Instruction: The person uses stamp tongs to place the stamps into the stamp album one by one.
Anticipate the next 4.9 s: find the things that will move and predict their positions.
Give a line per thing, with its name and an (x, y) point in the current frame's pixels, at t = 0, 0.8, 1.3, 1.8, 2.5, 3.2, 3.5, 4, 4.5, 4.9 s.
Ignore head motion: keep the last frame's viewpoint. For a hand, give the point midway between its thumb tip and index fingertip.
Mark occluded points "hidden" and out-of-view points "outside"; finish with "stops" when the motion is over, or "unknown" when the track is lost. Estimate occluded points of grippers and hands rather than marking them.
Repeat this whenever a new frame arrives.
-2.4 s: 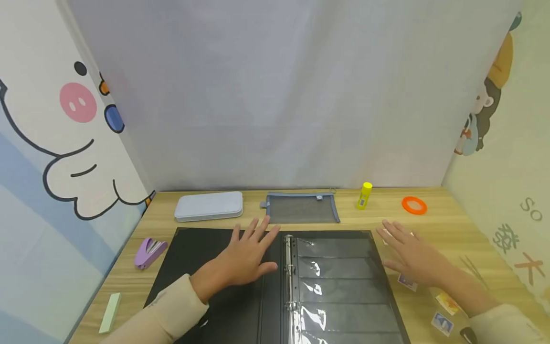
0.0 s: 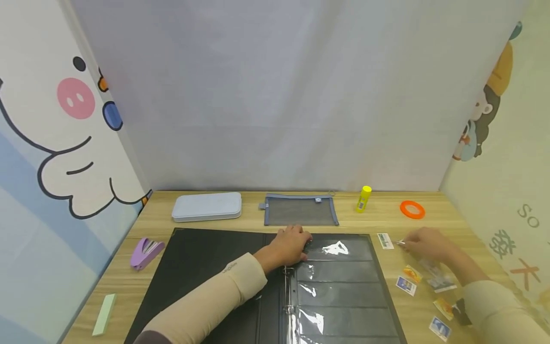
metal stamp tongs: (402, 244) (372, 223) (332, 230) (325, 241) (335, 223) (416, 233) (423, 238) (417, 233) (387, 218) (355, 218)
white stamp with dark green picture: (385, 241) (359, 224) (321, 237) (319, 253) stops
brown picture stamp: (408, 245) (408, 245) (408, 245) (408, 245) (408, 245) (408, 245) (408, 245) (402, 239) (372, 226) (343, 226)
right hand: (392, 242) (366, 222) (328, 226) (321, 235) (332, 221) (405, 231) (414, 236) (407, 232) (380, 217) (353, 215)

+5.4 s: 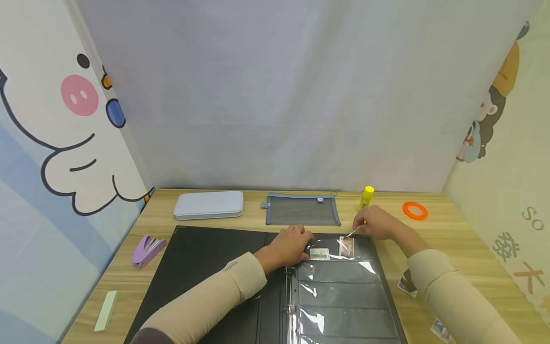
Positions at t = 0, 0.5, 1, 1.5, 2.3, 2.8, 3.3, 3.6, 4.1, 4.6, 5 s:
metal stamp tongs: (353, 232) (352, 236) (384, 235) (418, 268) (419, 270) (383, 241) (339, 244) (332, 253) (330, 261) (368, 245) (418, 261)
blue and purple stamp: (406, 286) (406, 286) (406, 286) (406, 286) (407, 281) (372, 250) (331, 255) (326, 267) (326, 275) stops
left hand: (307, 244) (306, 244) (309, 247) (305, 263) (306, 267) stops
right hand: (349, 227) (348, 230) (377, 232) (405, 262) (411, 265) (377, 237) (337, 238) (330, 246) (327, 253) (363, 240) (409, 255)

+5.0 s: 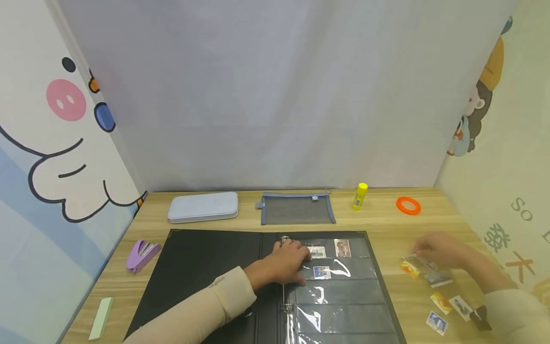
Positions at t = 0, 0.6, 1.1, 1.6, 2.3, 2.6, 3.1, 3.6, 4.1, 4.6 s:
metal stamp tongs: (412, 255) (425, 266) (407, 247) (360, 239) (355, 257) (357, 259) (400, 241) (442, 258) (440, 256) (409, 247)
orange and yellow stamp: (410, 269) (409, 270) (392, 252) (347, 247) (349, 272) stops
pale white stamp: (427, 262) (427, 262) (427, 262) (427, 262) (427, 262) (427, 262) (427, 262) (427, 262) (425, 259) (395, 251)
left hand: (303, 265) (304, 265) (303, 265) (303, 265) (303, 265) (303, 265) (306, 275) (304, 291) stops
right hand: (403, 249) (417, 261) (401, 242) (357, 234) (350, 248) (352, 249) (392, 237) (433, 252) (430, 252) (402, 242)

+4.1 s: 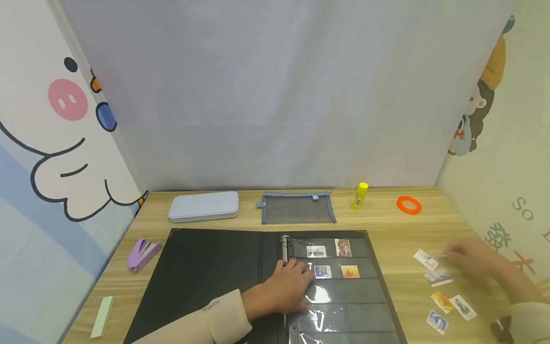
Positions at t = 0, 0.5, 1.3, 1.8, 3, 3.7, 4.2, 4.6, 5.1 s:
metal stamp tongs: (441, 255) (410, 246) (342, 262) (331, 281) (399, 254) (462, 274) (450, 261) (413, 245) (365, 251)
pale white stamp: (425, 259) (395, 250) (332, 274) (324, 293) stops
wide grey stamp: (438, 277) (438, 277) (438, 277) (438, 277) (438, 277) (438, 277) (432, 268) (397, 256) (355, 268)
right hand: (430, 251) (402, 241) (340, 254) (329, 268) (392, 248) (452, 268) (439, 256) (405, 240) (362, 246)

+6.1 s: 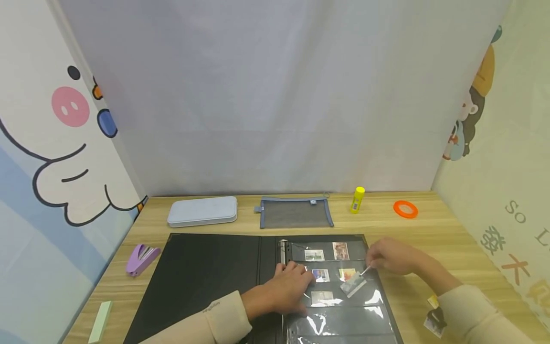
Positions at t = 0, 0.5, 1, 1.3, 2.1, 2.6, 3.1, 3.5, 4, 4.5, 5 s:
metal stamp tongs: (365, 270) (368, 275) (358, 273) (361, 276) (364, 282) (360, 281) (361, 285) (366, 281) (373, 269) (426, 280) (454, 295)
wide grey stamp: (353, 285) (354, 292) (355, 293) (356, 294) (358, 297) (356, 294) (357, 298) stops
left hand: (306, 293) (306, 293) (306, 293) (306, 293) (305, 294) (305, 294) (305, 293) (305, 293) (307, 290) (307, 310) (307, 317)
right hand: (362, 261) (362, 265) (351, 264) (354, 265) (357, 272) (355, 270) (355, 273) (360, 270) (367, 261) (416, 272) (448, 286)

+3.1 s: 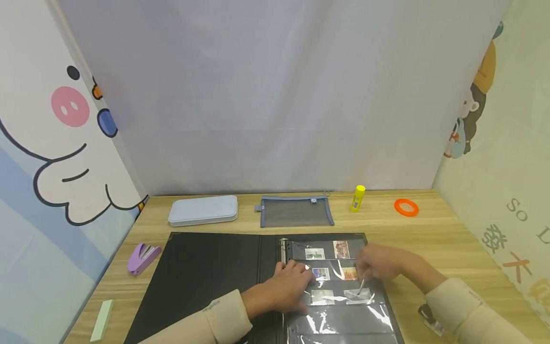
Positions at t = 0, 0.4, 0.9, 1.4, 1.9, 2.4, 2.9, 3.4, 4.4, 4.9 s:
metal stamp tongs: (362, 284) (366, 280) (374, 268) (427, 278) (455, 293) (448, 287) (403, 267) (354, 271) (329, 298) (343, 286)
golden yellow stamp: (436, 301) (436, 301) (436, 301) (436, 301) (436, 301) (435, 300) (392, 279) (346, 285) (327, 322) (326, 324)
left hand: (305, 292) (306, 292) (307, 289) (307, 309) (307, 316) stops
right hand: (356, 271) (361, 268) (368, 260) (417, 270) (449, 285) (440, 280) (397, 260) (351, 262) (325, 288) (341, 275)

